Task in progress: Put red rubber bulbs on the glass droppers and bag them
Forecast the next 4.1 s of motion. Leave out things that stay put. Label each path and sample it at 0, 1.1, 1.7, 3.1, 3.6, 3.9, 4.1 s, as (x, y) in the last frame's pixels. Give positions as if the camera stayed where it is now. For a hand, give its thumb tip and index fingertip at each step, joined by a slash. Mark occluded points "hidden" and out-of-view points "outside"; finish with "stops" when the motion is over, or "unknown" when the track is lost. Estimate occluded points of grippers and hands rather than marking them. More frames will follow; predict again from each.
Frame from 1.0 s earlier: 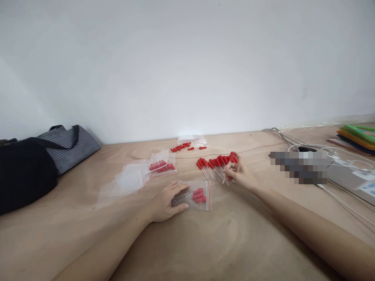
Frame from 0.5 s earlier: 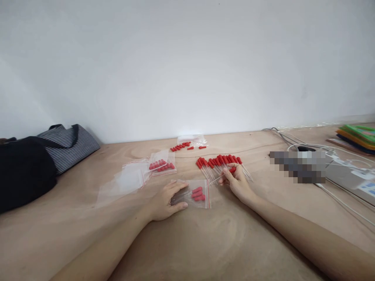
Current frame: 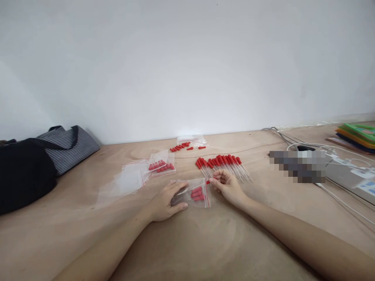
glass dropper with red bulb: (199, 186) (191, 190) (188, 189) (186, 187) (186, 187) (186, 187) hidden
glass dropper with red bulb: hidden hidden hidden (211, 168) (218, 177) (204, 182) (196, 187)
right hand: (211, 179)/(214, 177) (201, 191)/(205, 191) (198, 202)/(197, 198) (207, 155)/(207, 156) (223, 164)/(226, 163) (212, 174)/(217, 174) (204, 184)/(207, 183)

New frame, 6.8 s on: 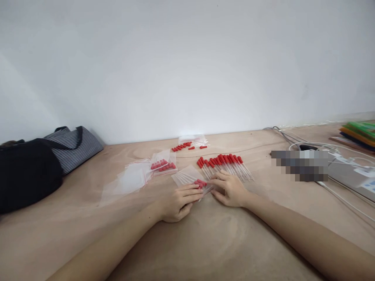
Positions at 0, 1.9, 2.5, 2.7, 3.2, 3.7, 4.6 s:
left hand: (189, 203)/(205, 198) (181, 186)/(183, 189) (183, 187)/(185, 190) (182, 187)/(185, 190) (187, 187)/(189, 189) stops
right hand: (214, 191)/(206, 185) (204, 185)/(207, 187) (203, 186)/(203, 187) (202, 186)/(203, 186) (196, 186)/(197, 187) (194, 188)/(196, 190) (192, 187)/(196, 190)

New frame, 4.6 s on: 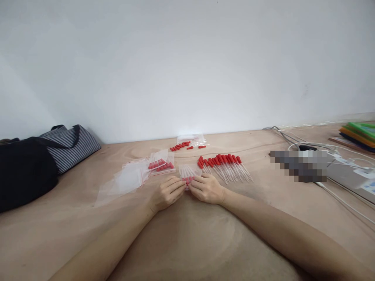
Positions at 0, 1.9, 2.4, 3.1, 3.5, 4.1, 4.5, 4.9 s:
clear zip bag: (188, 177) (151, 161) stops
clear zip bag: (111, 191) (110, 194) (173, 208) (179, 202) (179, 202) (179, 201) (177, 201) (176, 197)
left hand: (184, 189)/(188, 189) (119, 180)/(110, 183) (170, 195)/(169, 197) (202, 223)/(198, 183) unknown
right hand: (190, 187)/(194, 190) (197, 193)/(191, 187) (201, 194)/(197, 192) (209, 204)/(204, 203) (208, 205)/(205, 206) (207, 206)/(202, 204) (206, 225)/(191, 205) (207, 225)/(190, 205)

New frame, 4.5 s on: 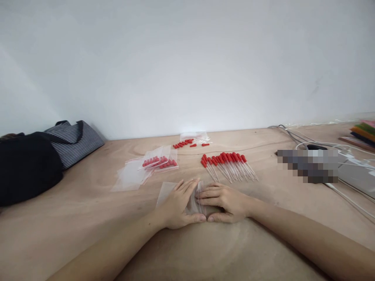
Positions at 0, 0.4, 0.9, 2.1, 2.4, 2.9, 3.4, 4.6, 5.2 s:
clear zip bag: (181, 200) (180, 196) (184, 193) (186, 195) stops
glass dropper with red bulb: hidden hidden (212, 170) (218, 180) (194, 197) (191, 203) (185, 200) (189, 200) (189, 199)
glass dropper with red bulb: hidden hidden hidden hidden hidden hidden hidden (222, 175) (205, 194)
left hand: (205, 221)/(201, 181) (197, 208)/(196, 177) (199, 205)/(196, 176) (201, 208)/(198, 181) (201, 208)/(198, 178) (189, 217)/(190, 183) (186, 206)/(189, 185) (188, 206)/(190, 189) (188, 206)/(190, 189)
right hand: (210, 224)/(195, 203) (211, 224)/(193, 204) (207, 166)/(208, 167) (226, 168)/(228, 166) (206, 190)/(205, 189) (206, 204)/(200, 202) (200, 199)/(195, 198) (229, 160)/(226, 155) (215, 192)/(215, 189)

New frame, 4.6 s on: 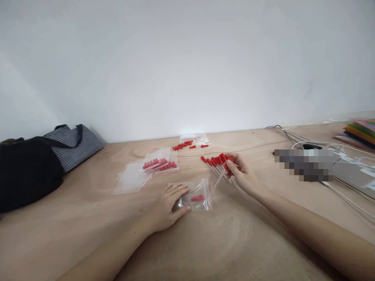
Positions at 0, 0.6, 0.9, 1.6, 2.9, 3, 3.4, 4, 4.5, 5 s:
glass dropper with red bulb: (221, 176) (206, 194) (196, 200) (188, 197) (191, 197) stops
glass dropper with red bulb: hidden hidden hidden (212, 169) (217, 178) (212, 180) (195, 190) (189, 193) stops
glass dropper with red bulb: hidden hidden hidden hidden hidden hidden hidden hidden (214, 167) (228, 172)
right hand: (228, 160)/(225, 156) (215, 192)/(215, 190) (210, 201)/(205, 200) (209, 168)/(207, 169) (228, 167)/(230, 167) (225, 171)/(228, 171) (206, 186)/(206, 186) (209, 174)/(207, 174) (207, 161)/(209, 162) (230, 158)/(231, 155)

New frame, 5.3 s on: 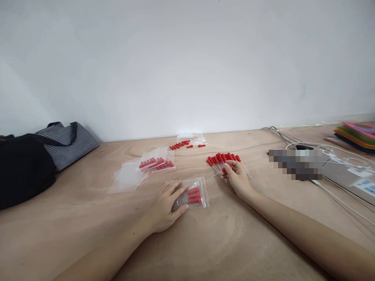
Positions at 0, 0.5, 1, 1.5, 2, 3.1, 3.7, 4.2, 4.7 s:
glass dropper with red bulb: (216, 174) (196, 186) (186, 190) stops
glass dropper with red bulb: hidden hidden hidden (222, 166) (221, 160) (221, 173) (198, 182) (191, 186) (190, 187)
right hand: (225, 163)/(228, 164) (204, 183)/(205, 182) (194, 186)/(194, 187) (218, 160)/(220, 163) (219, 155)/(220, 159) (225, 166)/(229, 163) (208, 176)/(208, 174) (200, 181)/(195, 172) (200, 186)/(194, 176)

